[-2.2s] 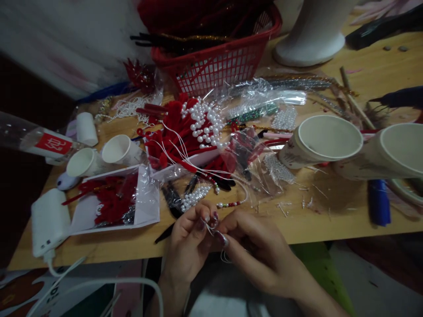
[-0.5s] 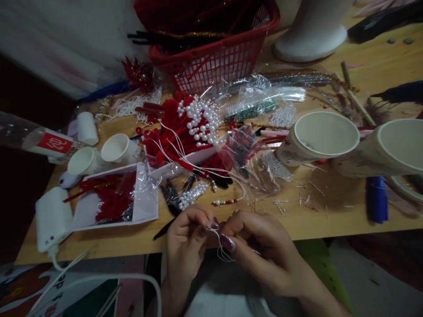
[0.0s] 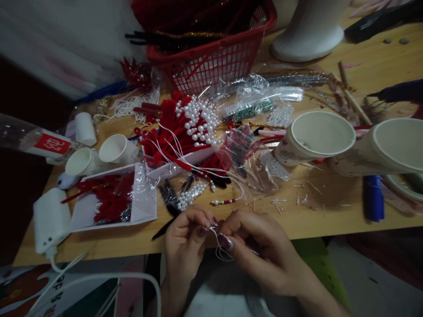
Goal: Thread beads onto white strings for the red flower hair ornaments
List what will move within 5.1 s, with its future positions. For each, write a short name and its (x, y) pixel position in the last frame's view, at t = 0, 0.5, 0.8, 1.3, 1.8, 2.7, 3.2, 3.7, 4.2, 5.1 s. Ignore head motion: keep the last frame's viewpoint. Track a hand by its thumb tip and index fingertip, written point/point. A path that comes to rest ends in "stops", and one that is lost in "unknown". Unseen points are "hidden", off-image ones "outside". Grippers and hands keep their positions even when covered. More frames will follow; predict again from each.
right hand: (224, 240)/(227, 252) (221, 240)/(220, 251) (220, 242)/(220, 254) (221, 242)/(222, 255) (220, 242)/(217, 251) (221, 240)/(216, 249) (223, 241)/(218, 251) (225, 241)/(225, 253) stops

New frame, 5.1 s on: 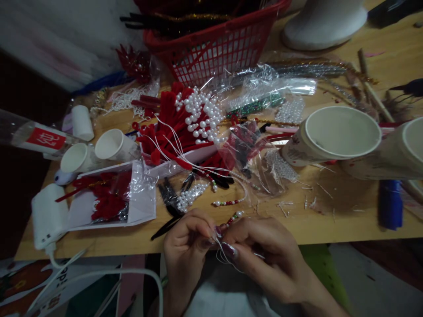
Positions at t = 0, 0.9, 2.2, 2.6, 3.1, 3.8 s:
white string with red, green and pearl beads: (219, 238) (224, 234) (229, 257) (237, 250) (244, 247) (224, 255)
left hand: (212, 232)/(209, 241) (201, 232)/(200, 237) (223, 269)/(230, 276) (235, 263)/(241, 268) (239, 265)/(251, 286) (233, 253)/(236, 239)
right hand: (226, 249)/(230, 263) (237, 258)/(232, 269) (319, 198)/(313, 188) (262, 278)/(255, 276) (255, 292)/(258, 304) (241, 271)/(232, 279)

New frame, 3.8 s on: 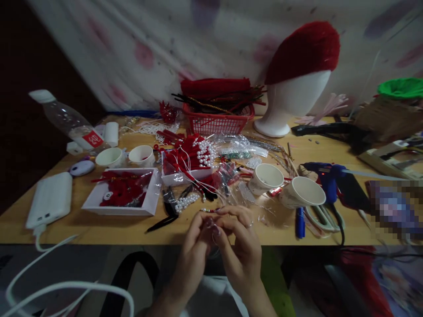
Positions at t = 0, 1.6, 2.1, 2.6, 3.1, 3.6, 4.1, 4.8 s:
white string with red, green and pearl beads: (209, 224) (224, 222) (220, 221) (218, 221) (213, 222) stops
blue hot glue gun: (328, 175) (328, 175) (333, 174) (300, 211) (252, 265) (244, 266) stops
left hand: (215, 220)/(215, 223) (220, 223)/(217, 227) (217, 225)/(214, 230) (217, 222)/(212, 230) (211, 225)/(209, 234) (209, 227)/(207, 237) stops
right hand: (217, 227)/(212, 233) (323, 231)/(321, 230) (316, 166)/(321, 176) unknown

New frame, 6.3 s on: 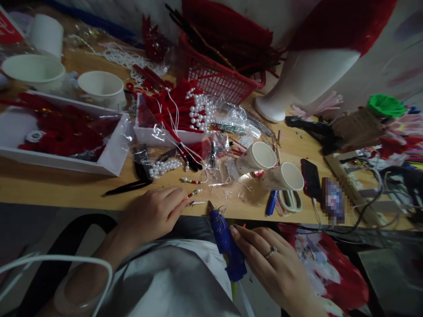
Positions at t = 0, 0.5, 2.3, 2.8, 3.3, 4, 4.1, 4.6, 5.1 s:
blue hot glue gun: (226, 240) (226, 240) (313, 162) (307, 163) stops
right hand: (242, 247)/(230, 234) (246, 249)/(230, 233) (306, 158)/(306, 164) (222, 219)/(219, 208) (205, 202)/(197, 198) (212, 205)/(202, 208) (210, 205)/(204, 210) (211, 207)/(203, 210) (214, 208)/(201, 209)

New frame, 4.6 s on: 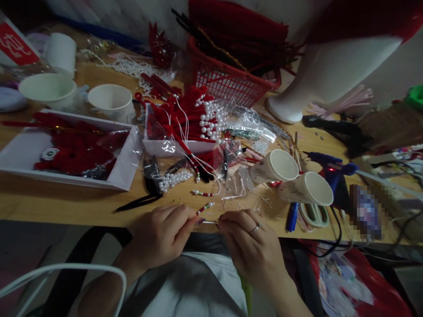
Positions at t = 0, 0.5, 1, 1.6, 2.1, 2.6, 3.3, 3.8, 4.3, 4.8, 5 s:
white string with red, green and pearl beads: (202, 210) (201, 210) (200, 211) (200, 210) (200, 214) (211, 216) (220, 214) (215, 216) (224, 210) (237, 211) (225, 214)
left hand: (193, 214)/(194, 225) (192, 217)/(192, 228) (192, 214)/(193, 227) (180, 207)/(182, 217) (172, 186)/(169, 199) (193, 198)/(189, 217) (210, 206)/(203, 225) (211, 194)/(204, 213) (212, 208)/(216, 209) (218, 214)/(226, 217) (219, 199)/(219, 205)
right hand: (225, 225)/(217, 229) (228, 227)/(214, 229) (227, 231)/(220, 237) (259, 223)/(255, 229) (217, 221)/(230, 215) (225, 224)/(232, 226) (251, 218)/(243, 243) (282, 213)/(252, 214) (243, 227)/(223, 216) (262, 214)/(249, 210) (250, 212)/(241, 218)

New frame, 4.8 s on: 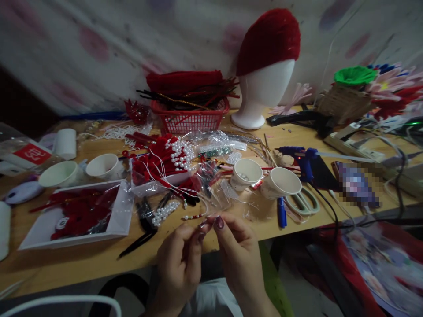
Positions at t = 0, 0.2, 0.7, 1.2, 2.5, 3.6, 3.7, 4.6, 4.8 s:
white string with red, green and pearl beads: (206, 225) (193, 230) (201, 218) (195, 217) (197, 222) (199, 216) stops
left hand: (196, 232)/(203, 233) (188, 219)/(192, 224) (199, 208)/(202, 218) (191, 206)/(193, 212) (196, 225)/(200, 221) (196, 214)/(195, 221) (197, 213)/(195, 220) (195, 208)/(193, 221) (191, 206)/(194, 215)
right hand: (216, 221)/(211, 221) (208, 222)/(204, 229) (198, 225)/(203, 234) (196, 221)/(196, 229) (198, 231)/(205, 242) (204, 223)/(193, 221) (204, 224)/(193, 221) (206, 222)/(197, 218) (207, 222)/(198, 216)

